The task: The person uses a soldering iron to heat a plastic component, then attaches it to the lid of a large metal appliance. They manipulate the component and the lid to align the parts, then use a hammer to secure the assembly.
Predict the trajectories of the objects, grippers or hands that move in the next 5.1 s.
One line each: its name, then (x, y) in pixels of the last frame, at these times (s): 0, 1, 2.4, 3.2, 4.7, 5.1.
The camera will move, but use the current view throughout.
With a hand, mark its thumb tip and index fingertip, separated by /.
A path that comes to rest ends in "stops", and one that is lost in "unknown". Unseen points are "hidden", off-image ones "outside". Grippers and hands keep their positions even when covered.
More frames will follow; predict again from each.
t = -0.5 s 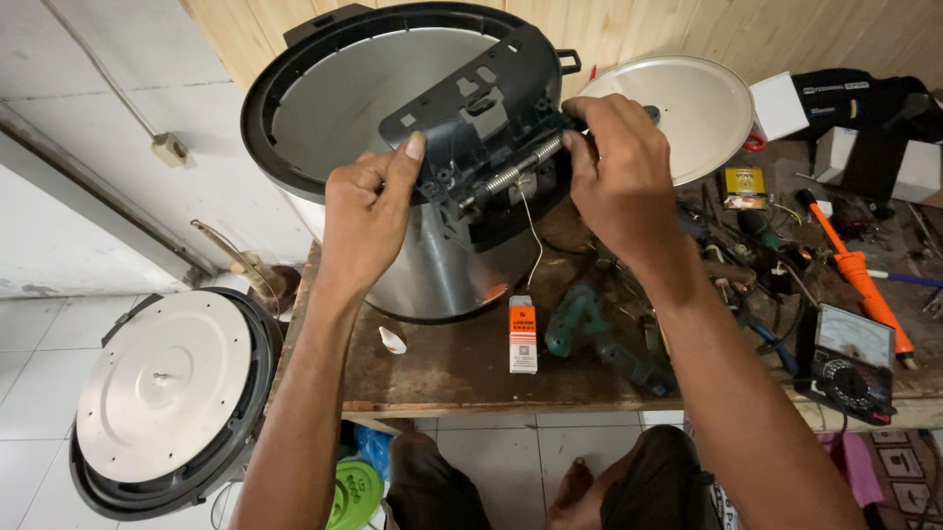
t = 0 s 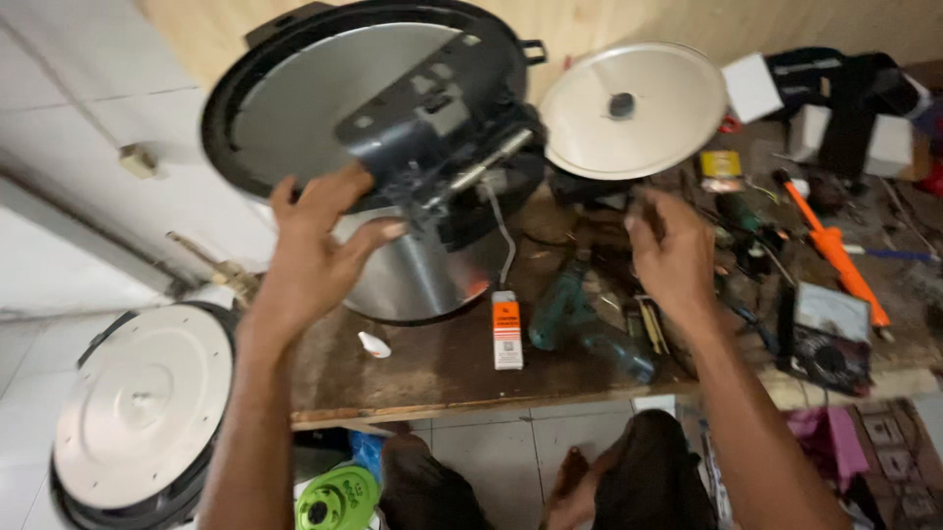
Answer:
hammer with dark wooden handle: hidden (644, 246) (415, 369) (433, 327) (455, 333) (454, 322)
left hand: (397, 225)/(378, 182) (385, 210)/(355, 229) (372, 195)/(366, 199) (370, 188)/(366, 188) (394, 195)/(371, 188) (396, 194)/(375, 188)
right hand: (635, 212)/(636, 187) (668, 276)/(674, 262) (397, 354)/(393, 377) (411, 318)/(396, 326) (414, 334)/(394, 318) (421, 331)/(410, 347)

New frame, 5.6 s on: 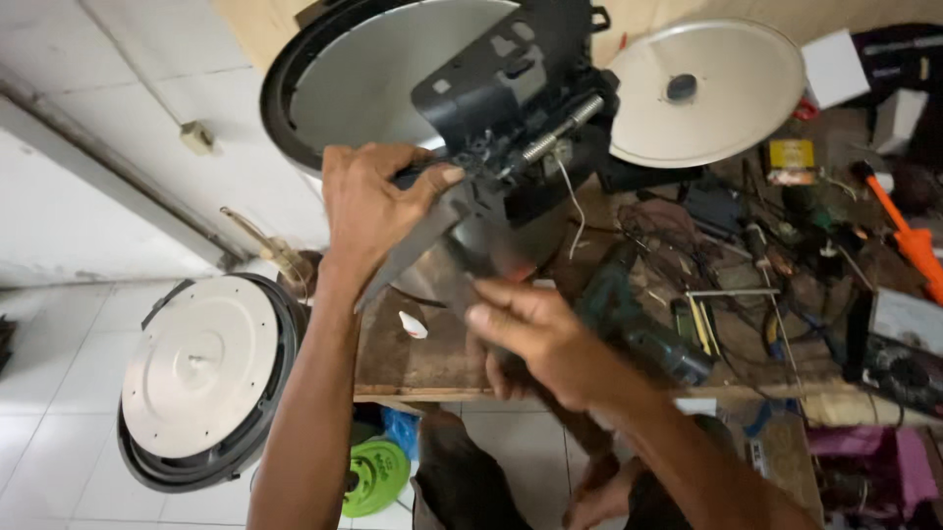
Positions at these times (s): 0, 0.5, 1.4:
hammer with dark wooden handle: (508, 324) (524, 315) (509, 289)
black plastic hinge piece with spring: (511, 88) (522, 84) (512, 63)
right hand: (476, 297)/(450, 284) (487, 292)/(460, 286) (479, 285)/(470, 298)

